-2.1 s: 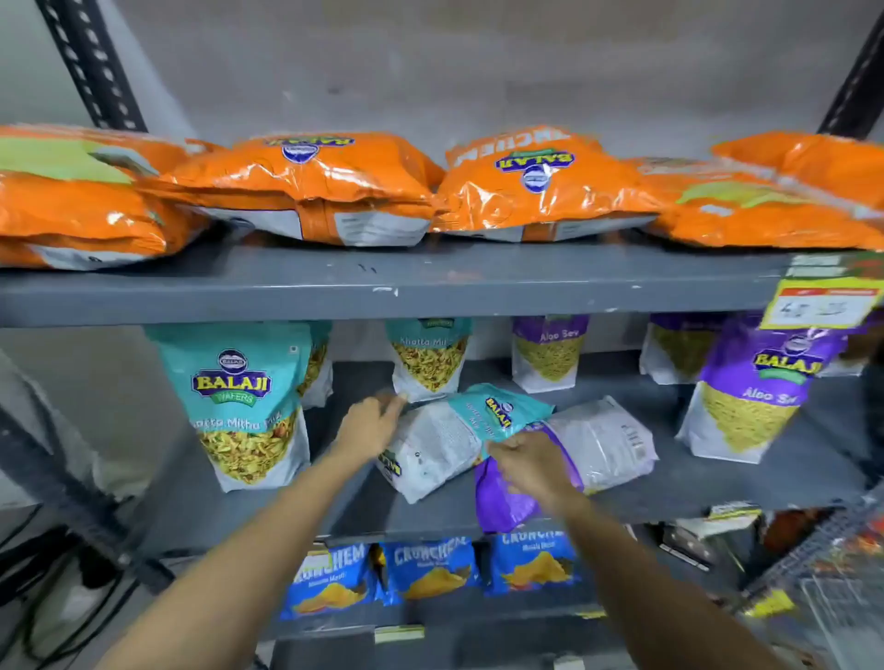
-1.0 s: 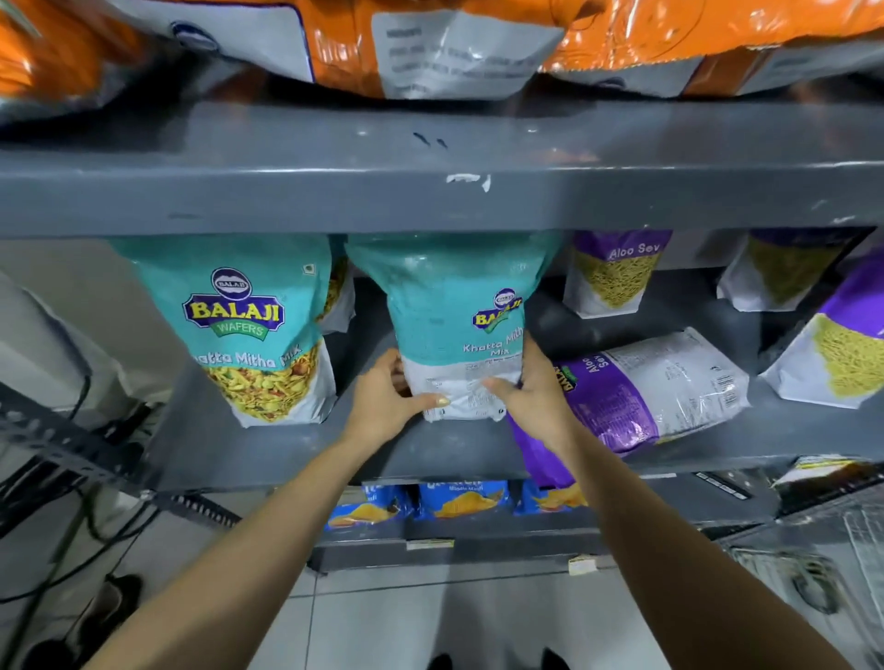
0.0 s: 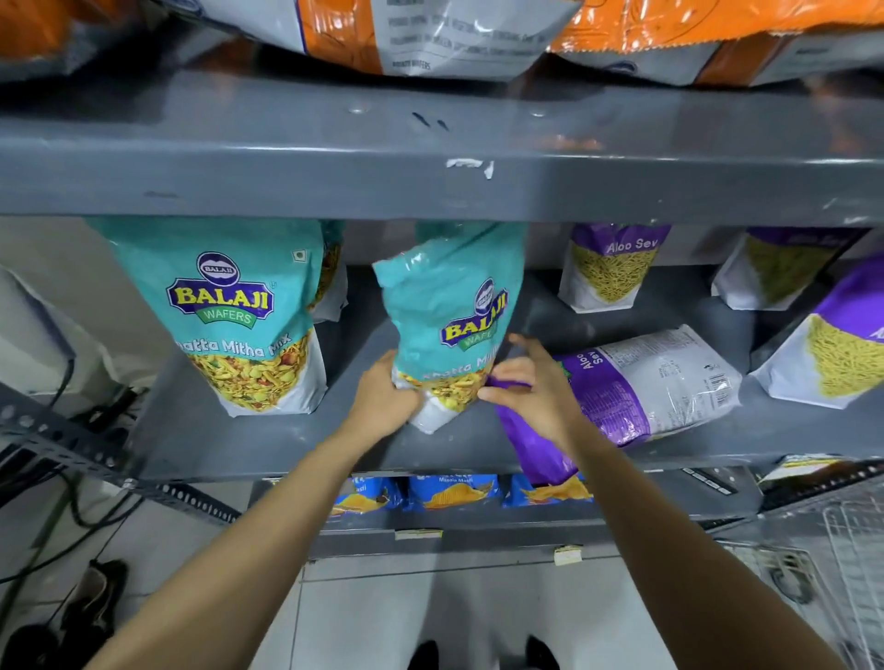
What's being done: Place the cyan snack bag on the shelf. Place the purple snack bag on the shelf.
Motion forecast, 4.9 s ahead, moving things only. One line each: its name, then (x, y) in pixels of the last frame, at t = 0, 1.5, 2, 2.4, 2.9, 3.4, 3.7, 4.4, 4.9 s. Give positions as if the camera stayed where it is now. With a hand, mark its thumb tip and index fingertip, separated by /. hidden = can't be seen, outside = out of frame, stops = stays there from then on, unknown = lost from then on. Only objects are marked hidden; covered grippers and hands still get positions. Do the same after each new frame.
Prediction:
cyan snack bag: (450, 325) (435, 315) stops
purple snack bag: (628, 395) (628, 395) (649, 399) (708, 340) (672, 313) (660, 315) (656, 318) (710, 313) (694, 320)
left hand: (413, 397)/(422, 374) (491, 350)/(482, 384) (670, 413)/(669, 436) (700, 399)/(667, 399) (628, 362)/(591, 367) (688, 424)/(619, 366) (637, 409)/(615, 361) (651, 278)/(624, 256) (662, 416)/(617, 377)
right hand: (478, 400)/(509, 343) (582, 303)/(586, 289) (661, 381)/(679, 380) (747, 366)/(706, 349) (683, 372)/(679, 344) (667, 374)/(666, 338) (675, 383)/(674, 329) (765, 247)/(761, 228) (691, 414)/(678, 365)

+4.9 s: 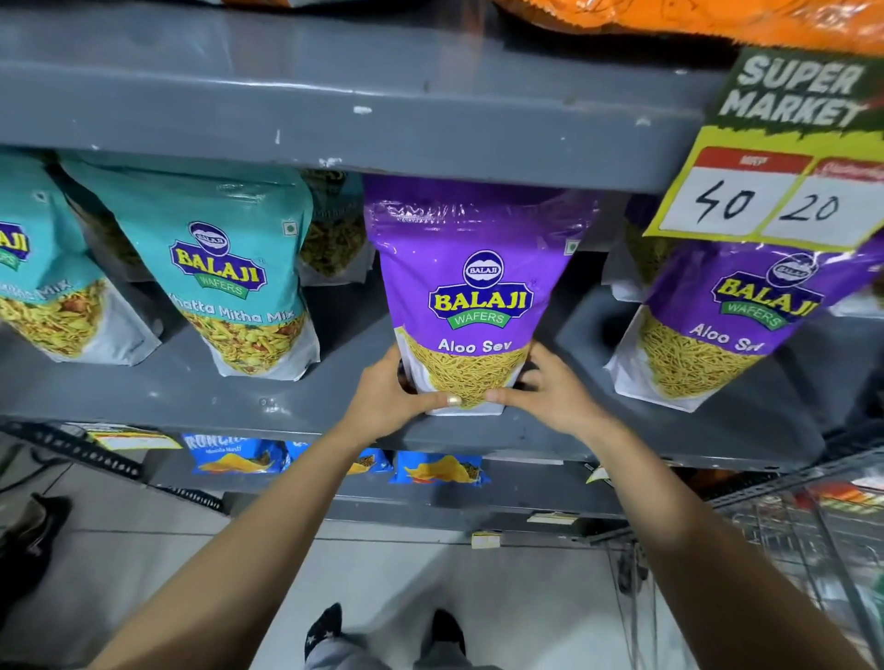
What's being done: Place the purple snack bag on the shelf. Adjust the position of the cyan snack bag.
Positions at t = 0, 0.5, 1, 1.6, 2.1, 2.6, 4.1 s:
purple snack bag: (475, 297) (481, 317) (471, 327) stops
second purple snack bag: (739, 315) (739, 315) (739, 315) (733, 309) (740, 349) (746, 360) (572, 407)
left hand: (458, 398)/(433, 355) (460, 422)/(436, 374) (453, 414)/(403, 400) (647, 392)/(624, 358) (628, 413)/(620, 396) (633, 433)/(617, 401) (200, 365)/(198, 318)
right hand: (483, 399)/(495, 348) (486, 421)/(503, 367) (533, 420)/(551, 366) (678, 407)/(717, 371) (699, 439)/(716, 393) (699, 448)/(731, 400) (254, 373)/(308, 321)

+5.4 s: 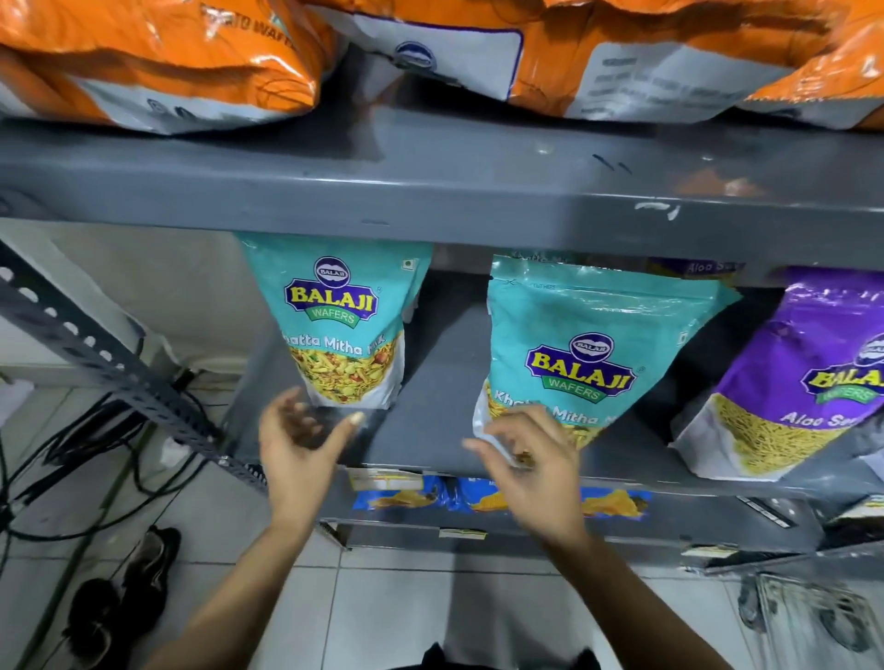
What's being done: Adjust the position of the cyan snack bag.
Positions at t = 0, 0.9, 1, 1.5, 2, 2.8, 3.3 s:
second cyan snack bag: (336, 315) (319, 324) (312, 335) (303, 353) stops
left hand: (357, 419)/(310, 393) (335, 414)/(303, 373) (330, 426)/(298, 384) (327, 446)/(292, 397) (481, 447)/(459, 412) (519, 455)/(484, 432) (515, 455)/(478, 422)
right hand: (467, 437)/(486, 434) (361, 421)/(385, 388) (355, 431)/(382, 397) (351, 447)/(376, 404) (524, 456)/(566, 449) (560, 458)/(576, 396) (578, 481)/(608, 406)

